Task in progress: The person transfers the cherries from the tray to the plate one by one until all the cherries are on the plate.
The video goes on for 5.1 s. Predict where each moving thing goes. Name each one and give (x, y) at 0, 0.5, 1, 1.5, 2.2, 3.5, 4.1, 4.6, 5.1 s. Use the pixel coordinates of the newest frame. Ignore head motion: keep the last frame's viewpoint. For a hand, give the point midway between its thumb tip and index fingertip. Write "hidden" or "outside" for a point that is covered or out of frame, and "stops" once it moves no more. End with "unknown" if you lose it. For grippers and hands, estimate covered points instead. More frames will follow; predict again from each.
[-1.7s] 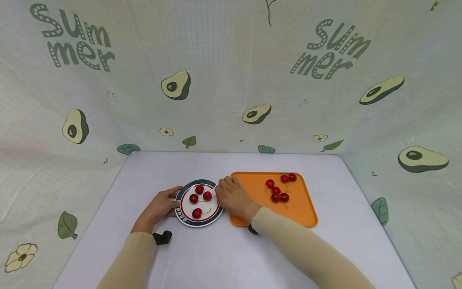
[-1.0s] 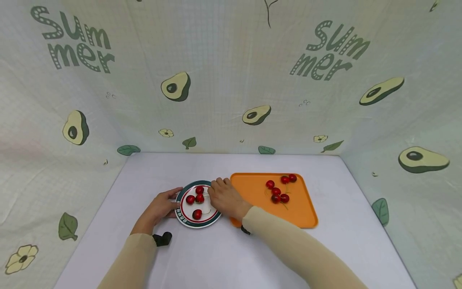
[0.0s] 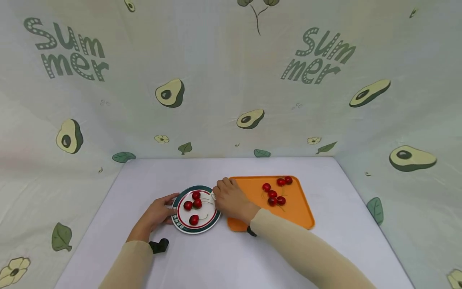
red cherry: (266, 187) (266, 187) (266, 187) (266, 187) (266, 187) (262, 189) (258, 190) (255, 191) (254, 192)
right hand: (217, 198) (256, 187) (288, 184) (291, 187) (267, 194) (275, 196) (269, 197) stops

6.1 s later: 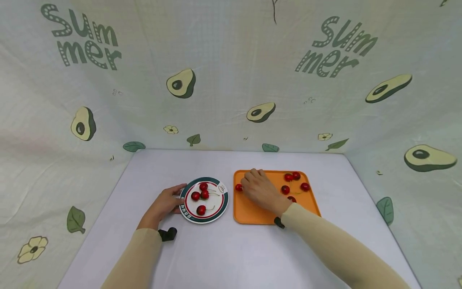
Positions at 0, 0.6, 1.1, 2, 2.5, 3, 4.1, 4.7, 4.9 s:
red cherry: (239, 187) (211, 196) (202, 202) stops
right hand: (246, 189) (218, 196) (208, 200) (211, 201) (225, 196) (248, 190) (297, 207) (303, 209) (303, 210)

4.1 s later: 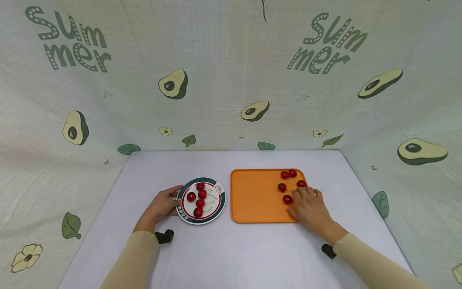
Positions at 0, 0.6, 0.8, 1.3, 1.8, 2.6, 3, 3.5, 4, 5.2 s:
red cherry: (287, 199) (287, 200) (288, 200) (287, 200) (286, 198) (276, 193) (264, 189) (248, 184) (228, 183) (211, 185)
right hand: (294, 204) (300, 206) (300, 208) (301, 208) (300, 206) (289, 201) (276, 196) (259, 191) (238, 188) (219, 189)

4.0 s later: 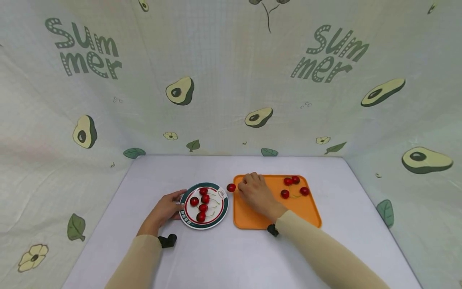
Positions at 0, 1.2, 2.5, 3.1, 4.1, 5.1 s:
red cherry: (231, 188) (214, 190) (211, 192) stops
right hand: (241, 193) (222, 194) (246, 191) (288, 192) (298, 199) (298, 198)

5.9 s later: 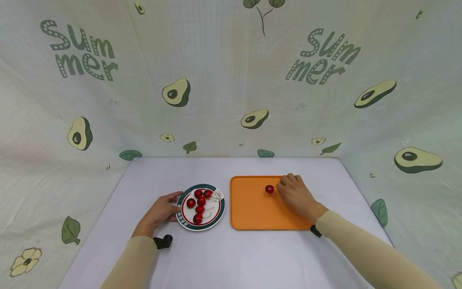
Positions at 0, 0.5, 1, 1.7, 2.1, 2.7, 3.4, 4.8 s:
red cherry: (269, 189) (244, 187) (222, 191) (208, 203) stops
right hand: (283, 194) (258, 191) (234, 194) (217, 204) (213, 204) (213, 204) (236, 196) (292, 193)

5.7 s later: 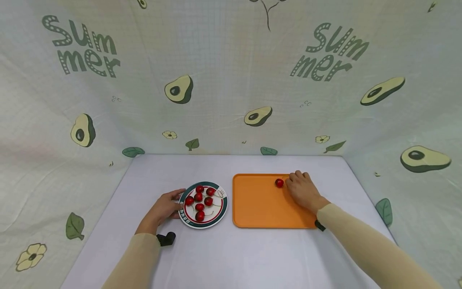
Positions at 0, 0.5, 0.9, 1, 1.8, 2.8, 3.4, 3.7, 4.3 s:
red cherry: (279, 183) (275, 178) (261, 179) (258, 180) (234, 185) (213, 199) stops
right hand: (293, 187) (289, 185) (275, 186) (272, 186) (247, 191) (223, 203) (222, 203) (221, 204) (232, 205)

